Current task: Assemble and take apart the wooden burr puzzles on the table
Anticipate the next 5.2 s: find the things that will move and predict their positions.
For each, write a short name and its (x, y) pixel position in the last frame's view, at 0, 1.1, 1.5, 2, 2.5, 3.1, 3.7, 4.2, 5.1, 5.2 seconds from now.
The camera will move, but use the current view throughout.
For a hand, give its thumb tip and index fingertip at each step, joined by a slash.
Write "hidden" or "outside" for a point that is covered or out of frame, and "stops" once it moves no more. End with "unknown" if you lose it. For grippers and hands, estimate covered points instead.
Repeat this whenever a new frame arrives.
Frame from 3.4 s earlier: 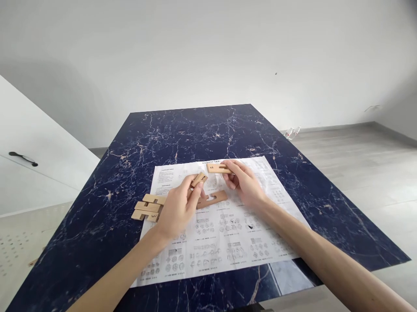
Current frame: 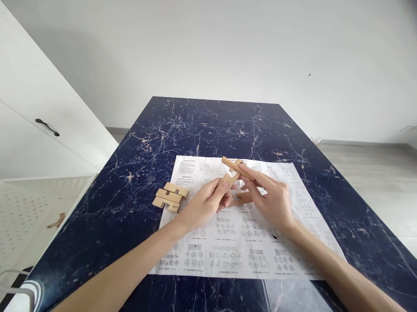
flat slotted wooden piece marked 3: (227, 181) (235, 173) (236, 173) (235, 174) (216, 160) (218, 163) (253, 194) (258, 208) (265, 220) (265, 221)
flat slotted wooden piece marked 2: (237, 169) (229, 176) (230, 176) (229, 175) (215, 165) (217, 168) (246, 195) (251, 207) (256, 210) (256, 211)
flat slotted wooden piece marked 1: (240, 198) (240, 198) (240, 198) (240, 198) (236, 199) (238, 201) (281, 164) (273, 184) (264, 215) (266, 217)
left hand: (233, 181)/(234, 196) (233, 182)/(236, 195) (233, 182)/(236, 194) (234, 182)/(238, 194) (219, 169)/(217, 186) (221, 173)/(222, 186) (241, 200)/(241, 208) (246, 213)/(245, 220) (250, 221)/(247, 224) (250, 222)/(247, 223)
right hand: (247, 180)/(238, 164) (243, 188)/(238, 176) (243, 189)/(240, 178) (243, 190)/(239, 177) (231, 202)/(230, 191) (230, 207)/(229, 202) (281, 156)/(280, 170) (272, 166)/(266, 179) (256, 195)/(258, 205) (255, 196)/(257, 207)

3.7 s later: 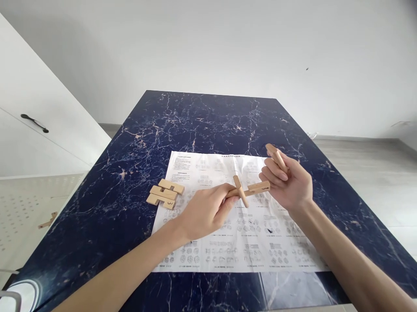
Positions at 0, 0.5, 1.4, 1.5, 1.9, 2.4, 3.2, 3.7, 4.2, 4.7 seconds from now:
flat slotted wooden piece marked 3: (249, 190) (253, 204) (260, 216) (260, 216) (261, 217) (261, 218) (260, 217) (259, 215) (259, 213) (259, 207)
flat slotted wooden piece marked 2: (241, 192) (246, 203) (251, 206) (252, 207) (254, 208) (256, 214) (257, 213) (256, 210) (254, 208) (254, 201)
flat slotted wooden piece marked 1: (277, 159) (269, 179) (260, 211) (261, 213) (261, 216) (262, 217) (256, 218) (253, 220) (252, 217) (252, 210)
left hand: (236, 197)/(237, 204) (242, 209)/(241, 216) (245, 217)/(242, 220) (245, 218)/(242, 219) (246, 219)/(244, 219) (247, 219)/(246, 217) (246, 219)/(244, 217) (241, 218)/(239, 219) (239, 214)/(236, 217) (238, 206)/(234, 216)
right hand: (277, 151)/(276, 165) (267, 161)/(262, 174) (251, 191)/(254, 201) (250, 192)/(253, 203) (249, 194)/(252, 206) (248, 202)/(249, 200) (240, 196)/(241, 202) (240, 199)/(241, 203) (239, 200)/(243, 205) (241, 191)/(245, 201)

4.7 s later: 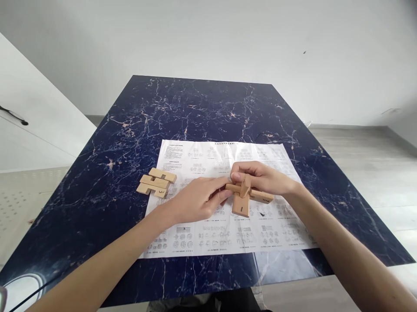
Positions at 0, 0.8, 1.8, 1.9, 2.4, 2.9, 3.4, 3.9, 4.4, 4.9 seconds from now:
flat slotted wooden piece marked 3: (250, 192) (253, 176) (284, 139) (284, 139) (280, 145) (280, 145) (285, 141) (290, 141) (285, 141) (285, 141)
flat slotted wooden piece marked 2: (245, 186) (254, 171) (282, 136) (282, 136) (277, 140) (277, 140) (278, 136) stops
flat slotted wooden piece marked 1: (242, 196) (248, 179) (282, 141) (282, 140) (284, 144) (284, 144) (289, 140) (290, 139) (285, 140) (285, 140)
left hand: (229, 193)/(225, 203) (229, 177)/(233, 181) (229, 184)/(233, 186) (229, 184)/(233, 187) (230, 185)/(233, 189) (231, 186)/(233, 191) (231, 187)/(234, 192) (231, 187)/(234, 192) (232, 197)/(233, 193) (166, 202)/(160, 166)
right hand: (232, 177)/(237, 187) (244, 158)/(247, 169) (297, 134)/(296, 137) (298, 136)/(297, 137) (301, 129)/(299, 135) (244, 158)/(245, 164) (260, 145)/(262, 148) (262, 148)/(267, 152) (243, 159)/(251, 163) (242, 159)/(249, 162)

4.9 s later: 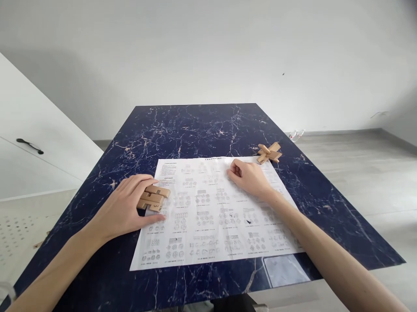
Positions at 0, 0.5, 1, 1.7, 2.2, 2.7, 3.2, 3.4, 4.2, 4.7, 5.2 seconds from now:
notched square wooden bar: (158, 191) (155, 191) (174, 188) (218, 185) (215, 184) (212, 185) (209, 183) (205, 181) (197, 174) (194, 171) (189, 169)
notched square wooden bar marked 1: (152, 198) (150, 198) (169, 196) (215, 193) (214, 192) (212, 193) (212, 193) (212, 193) (212, 193) (211, 190) (211, 187)
notched square wooden bar marked 3: (149, 205) (148, 207) (169, 204) (216, 201) (214, 199) (214, 200) (214, 200) (214, 200) (214, 201) (214, 196) (215, 192)
left hand: (162, 216)/(158, 183) (154, 212)/(150, 192) (175, 211)/(167, 189) (225, 208)/(212, 187) (216, 203)/(211, 188) (219, 213)/(212, 187) (218, 208)/(211, 188) (202, 184)/(206, 185) (195, 178)/(195, 172) (192, 170)/(193, 168) (180, 163)/(189, 171)
right hand: (231, 172)/(237, 175) (232, 172)/(237, 175) (231, 171)/(236, 175) (228, 173)/(234, 176) (227, 174)/(234, 178) (224, 173)/(232, 179) (220, 181)/(227, 183) (220, 183)/(226, 184) (213, 207)/(216, 190) (213, 200)/(217, 191) (214, 195)/(217, 188)

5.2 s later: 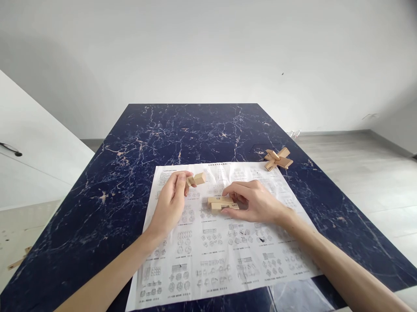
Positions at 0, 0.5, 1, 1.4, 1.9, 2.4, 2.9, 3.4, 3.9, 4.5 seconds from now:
notched square wooden bar: (195, 180) (198, 194) (199, 194) (208, 201) stops
notched square wooden bar marked 1: (220, 200) (220, 202) (222, 201) (225, 199) (230, 207) (224, 204) (233, 198) (231, 216) (226, 206) (218, 198)
notched square wooden bar marked 3: (225, 206) (225, 208) (227, 208) (229, 206) (216, 206) (217, 193) (207, 194) (211, 197) (218, 191) (220, 186)
left hand: (185, 173)/(194, 181) (201, 185)/(196, 197) (197, 187)/(196, 185) (220, 213)/(222, 194) (223, 213)/(224, 204) (206, 187)/(204, 206) (206, 185)/(204, 199) (215, 194)/(210, 205) (208, 193)/(202, 195) (222, 209)/(218, 213)
right hand: (223, 210)/(226, 200) (223, 213)/(224, 202) (225, 214)/(226, 202) (228, 212)/(226, 201) (234, 207)/(218, 204) (231, 204)/(231, 206) (238, 194)/(235, 198) (240, 215)/(228, 211) (232, 207)/(225, 205) (233, 192)/(223, 192)

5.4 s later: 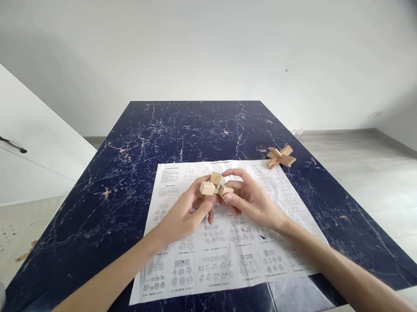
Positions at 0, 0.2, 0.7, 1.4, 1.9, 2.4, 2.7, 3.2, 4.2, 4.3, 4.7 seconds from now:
notched square wooden bar marked 1: (216, 183) (217, 184) (217, 186) (216, 187) (215, 191) (214, 198) (213, 200) (211, 208) (219, 200) (213, 193) (193, 174)
notched square wooden bar marked 3: (217, 189) (217, 190) (217, 192) (217, 193) (216, 194) (215, 192) (215, 194) (215, 199) (219, 194) (212, 188) (191, 170)
left hand: (218, 195)/(221, 182) (219, 198)/(216, 171) (220, 200)/(218, 174) (222, 203)/(219, 176) (223, 208)/(218, 179) (213, 193)/(216, 184) (214, 194)/(216, 189) (215, 194)/(216, 196) (232, 222)/(223, 190) (227, 210)/(217, 184) (205, 180)/(196, 167)
right hand: (224, 195)/(222, 179) (224, 197)/(222, 178) (223, 197)/(222, 180) (224, 196)/(221, 182) (223, 195)/(221, 184) (223, 194)/(222, 190) (222, 195)/(222, 204) (221, 194)/(234, 214) (230, 181)/(238, 217) (234, 179)/(234, 212) (212, 205)/(214, 192)

